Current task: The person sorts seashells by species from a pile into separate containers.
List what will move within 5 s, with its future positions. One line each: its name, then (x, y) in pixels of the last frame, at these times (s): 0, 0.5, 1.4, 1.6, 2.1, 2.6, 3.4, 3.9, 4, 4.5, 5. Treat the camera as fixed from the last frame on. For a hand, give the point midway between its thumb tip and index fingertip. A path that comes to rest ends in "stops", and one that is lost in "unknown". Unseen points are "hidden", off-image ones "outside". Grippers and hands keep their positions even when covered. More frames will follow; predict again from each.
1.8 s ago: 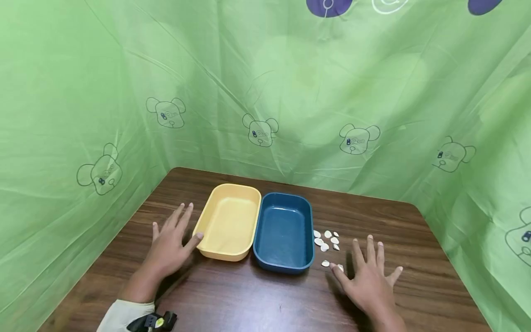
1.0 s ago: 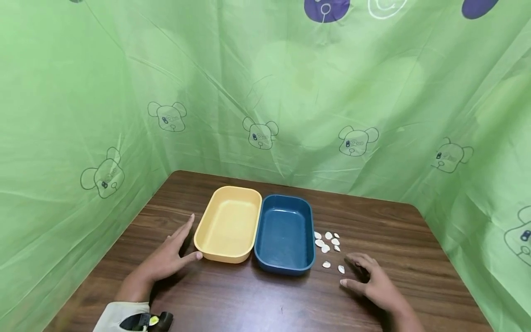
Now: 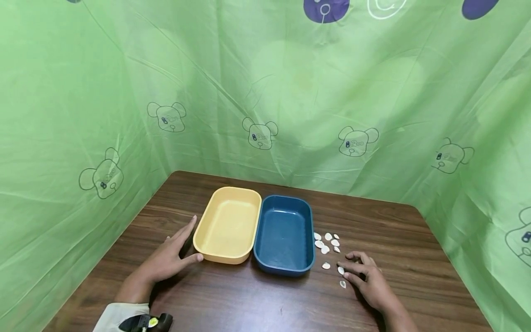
white seashell: (341, 270) (341, 270) (342, 266) (343, 263) (339, 249) (319, 227) (302, 258) stops
right hand: (340, 271) (340, 272) (341, 269) (343, 266) (341, 253) (317, 231) (311, 226) (329, 232) (334, 233) (342, 242) (336, 249)

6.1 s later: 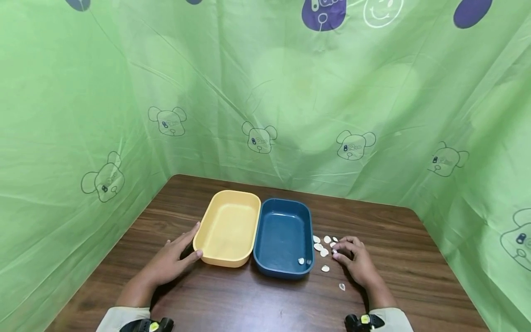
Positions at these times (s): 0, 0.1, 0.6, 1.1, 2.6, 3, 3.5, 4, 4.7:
small white seashell: (335, 252) (335, 252) (337, 254) (339, 251) (314, 228) (307, 227) (300, 243) stops
right hand: (333, 254) (333, 255) (334, 258) (337, 254) (309, 232) (304, 231) (303, 227) (318, 224) (336, 230)

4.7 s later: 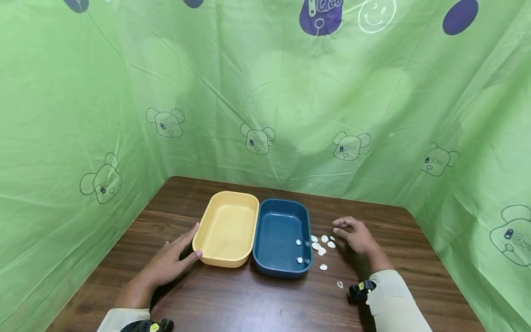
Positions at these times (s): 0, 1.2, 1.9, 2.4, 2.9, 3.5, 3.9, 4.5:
small white and brown seashell: (332, 238) (332, 238) (332, 238) (334, 236) (338, 234) (334, 228) (320, 228) (309, 230)
right hand: (333, 229) (332, 240) (333, 241) (336, 240) (338, 238) (334, 230) (320, 231) (308, 233)

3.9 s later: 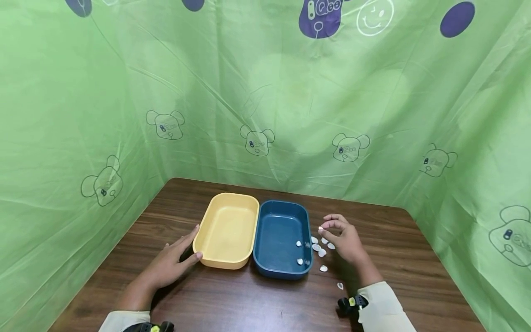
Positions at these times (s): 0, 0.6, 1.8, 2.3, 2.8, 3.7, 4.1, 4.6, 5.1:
small white and brown seashell: (320, 229) (309, 231) (271, 254) stops
right hand: (320, 232) (308, 234) (309, 233) (321, 241) (329, 249) (330, 265) (325, 268) stops

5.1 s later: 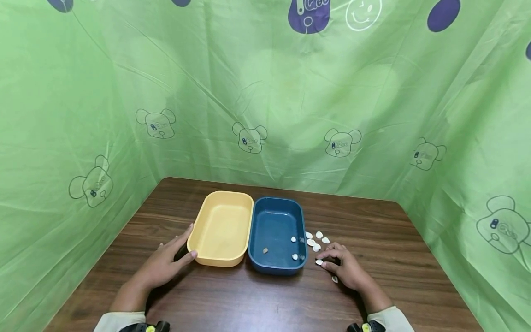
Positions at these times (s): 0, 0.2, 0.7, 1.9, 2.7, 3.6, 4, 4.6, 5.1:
white seashell: (319, 262) (319, 261) (321, 257) (323, 242) (312, 229) (295, 253) stops
right hand: (318, 264) (319, 264) (320, 261) (322, 247) (312, 233) (299, 229) (303, 230) (313, 233) (322, 244)

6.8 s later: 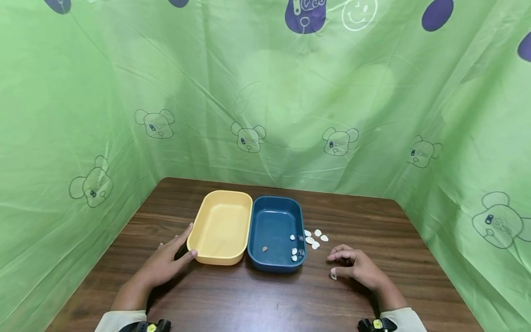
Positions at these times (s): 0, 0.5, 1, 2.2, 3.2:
white seashell with dark opening: (334, 276) (334, 276) (333, 274) (336, 270) (332, 260)
right hand: (329, 268) (330, 275) (331, 277) (337, 275) (334, 264)

